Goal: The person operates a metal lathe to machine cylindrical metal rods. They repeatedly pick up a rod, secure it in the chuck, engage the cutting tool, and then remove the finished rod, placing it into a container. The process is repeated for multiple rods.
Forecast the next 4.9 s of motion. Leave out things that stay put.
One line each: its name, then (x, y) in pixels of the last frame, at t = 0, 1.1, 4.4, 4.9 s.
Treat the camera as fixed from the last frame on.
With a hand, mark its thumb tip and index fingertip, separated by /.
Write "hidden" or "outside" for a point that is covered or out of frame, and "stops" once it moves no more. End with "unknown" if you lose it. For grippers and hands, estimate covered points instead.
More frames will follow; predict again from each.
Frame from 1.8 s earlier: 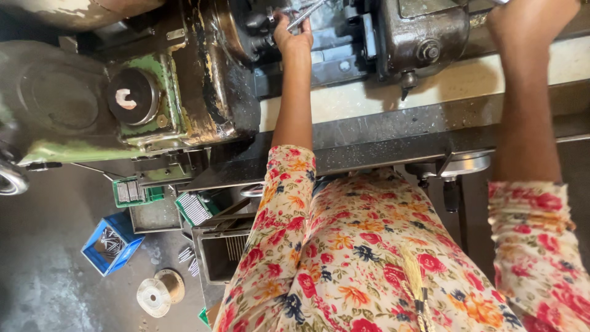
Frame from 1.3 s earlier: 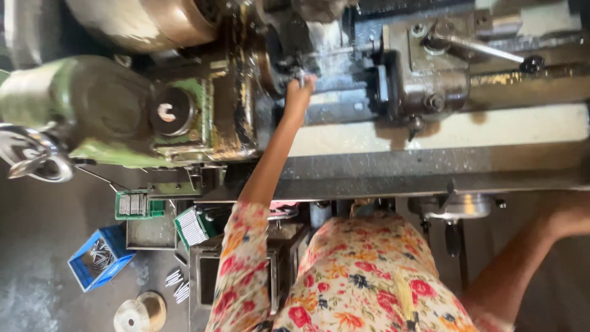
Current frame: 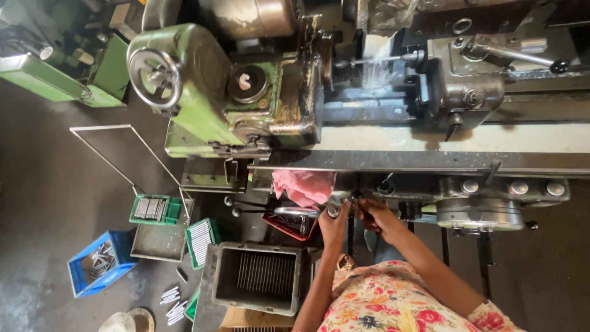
steel rod: (334, 213) (330, 254) hidden hidden
metal clamp collar with screw: (334, 209) (319, 227) hidden hidden
left hand: (347, 203)/(347, 205) (308, 226)/(325, 233) outside (280, 329)/(275, 329)
right hand: (361, 201)/(360, 212) (330, 224)/(331, 219) unknown

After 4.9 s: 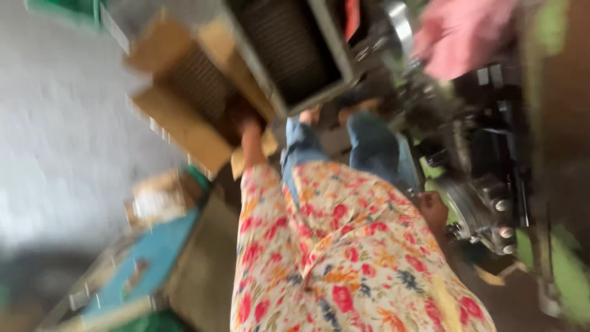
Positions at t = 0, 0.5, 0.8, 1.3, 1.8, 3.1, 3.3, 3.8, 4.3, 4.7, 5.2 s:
steel rod: hidden hidden hidden (377, 134) (406, 141) (403, 139) (410, 144) (480, 168) outside outside outside
metal clamp collar with screw: hidden (408, 139) (465, 113) (427, 120) (427, 145) (450, 127) (464, 129) (549, 152) outside outside outside
left hand: (242, 96)/(235, 90) (310, 46)/(312, 39) (404, 78)/(418, 63) (390, 83)/(391, 84) (404, 124)/(407, 114) (404, 93)/(391, 101) (411, 93)/(398, 100) (469, 112)/(449, 117) (553, 130)/(515, 137) (585, 141)/(543, 135) outside/(560, 137)

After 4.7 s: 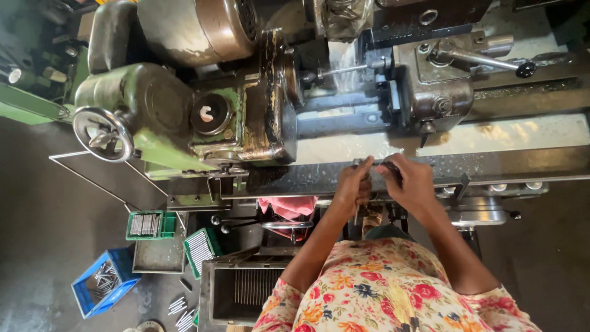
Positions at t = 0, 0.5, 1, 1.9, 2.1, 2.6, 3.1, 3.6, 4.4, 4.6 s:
steel rod: (346, 70) (346, 70) (346, 70) (349, 88) (353, 99) (343, 88) (344, 86) (341, 87) (283, 117) (246, 212)
steel rod: (358, 192) (362, 177) (356, 103) (354, 91) (360, 98) (340, 78) (340, 75) (345, 70) stops
metal clamp collar with screw: (360, 163) (364, 147) (343, 81) (326, 89) (330, 92) (322, 80) (321, 78) stops
metal clamp collar with screw: (320, 74) (320, 74) (320, 74) (323, 85) (321, 90) (318, 102) (318, 102) (319, 100) (279, 121) (245, 209)
steel tailstock lever with black knob: (481, 59) (481, 59) (488, 69) (477, 85) (487, 85) (489, 73) (492, 89) (496, 77) (488, 61) (488, 61)
left hand: (370, 157)/(358, 178) (371, 150)/(365, 167) (351, 79)/(356, 80) (336, 68)/(339, 73) (339, 74)/(338, 73) (320, 78)/(323, 78) (322, 78)/(324, 78) (321, 74)/(324, 74) (293, 128)/(284, 127) (260, 201)/(259, 201)
right hand: (379, 166)/(384, 162) (397, 158)/(399, 158) (492, 83)/(515, 85) (494, 108)/(509, 108) (502, 104)/(508, 99) (504, 86)/(510, 77) (505, 104)/(515, 97) (499, 89)/(511, 86) (420, 174)/(430, 175) (402, 184)/(412, 184)

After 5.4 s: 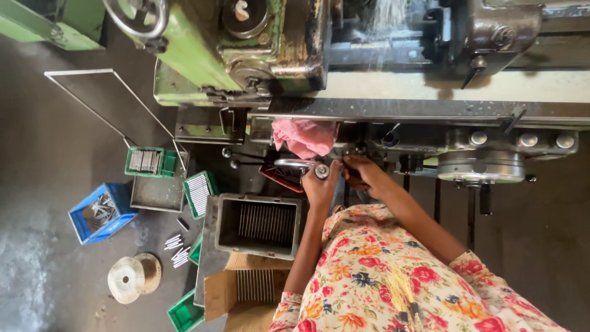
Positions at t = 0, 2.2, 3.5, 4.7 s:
metal clamp collar with screw: (322, 170) (482, 190) (351, 190) (326, 183)
left hand: (335, 161)/(329, 171) (283, 252)/(275, 250) (306, 203)/(310, 196) (319, 184)/(324, 179)
right hand: (348, 158)/(348, 171) (487, 191)/(493, 188) (358, 189)/(361, 186) (339, 180)/(339, 176)

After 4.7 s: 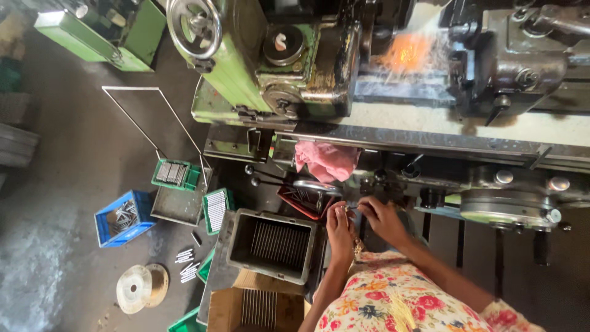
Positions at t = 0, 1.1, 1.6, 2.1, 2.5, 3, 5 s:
steel rod: (351, 231) (345, 240) hidden hidden hidden (363, 217) (425, 77)
metal clamp collar with screw: (347, 208) (342, 210) (349, 196) (347, 190) (346, 185) (370, 178) (400, 68)
steel tailstock lever with black knob: (567, 22) (567, 22) (567, 22) (567, 22) (567, 22) (567, 22) (575, 59)
left hand: (340, 209)/(346, 204) (346, 207)/(347, 209) (357, 179)/(355, 182) (351, 158)/(353, 166) (347, 176)/(353, 185) (362, 182)/(364, 198) (415, 45)/(414, 47)
right hand: (361, 206)/(360, 202) (357, 211)/(354, 203) (364, 198)/(361, 191) (362, 189)/(360, 181) (368, 188)/(369, 179) (377, 191)/(386, 182) outside

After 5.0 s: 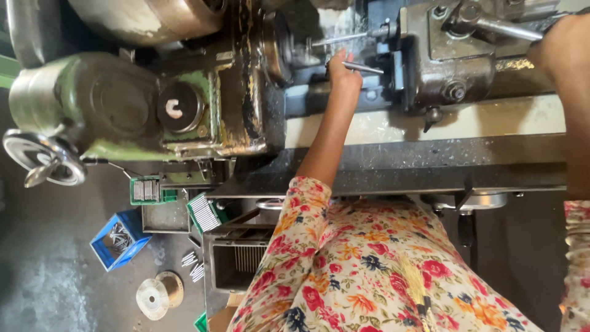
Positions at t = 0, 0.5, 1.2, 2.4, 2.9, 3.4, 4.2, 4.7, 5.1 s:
steel rod: (339, 39) (342, 45) (345, 54) (343, 50) (341, 46) (338, 79) (352, 181) (357, 191) (334, 195)
steel rod: (360, 67) (353, 66) (345, 65) (339, 43) (338, 39) (350, 36) hidden hidden hidden
metal clamp collar with screw: (309, 45) (313, 48) (319, 52) (310, 71) (309, 69) (309, 62) (346, 147) (333, 157) (311, 165)
metal clamp collar with screw: (331, 63) (323, 67) (312, 72) (310, 49) (310, 47) (325, 41) hidden hidden hidden
steel tailstock lever with black knob: (512, 30) (513, 28) (514, 25) hidden (498, 47) (534, 39) hidden hidden hidden
micrometer gauge: hidden hidden hidden hidden hidden hidden (370, 210) (385, 206) (359, 214)

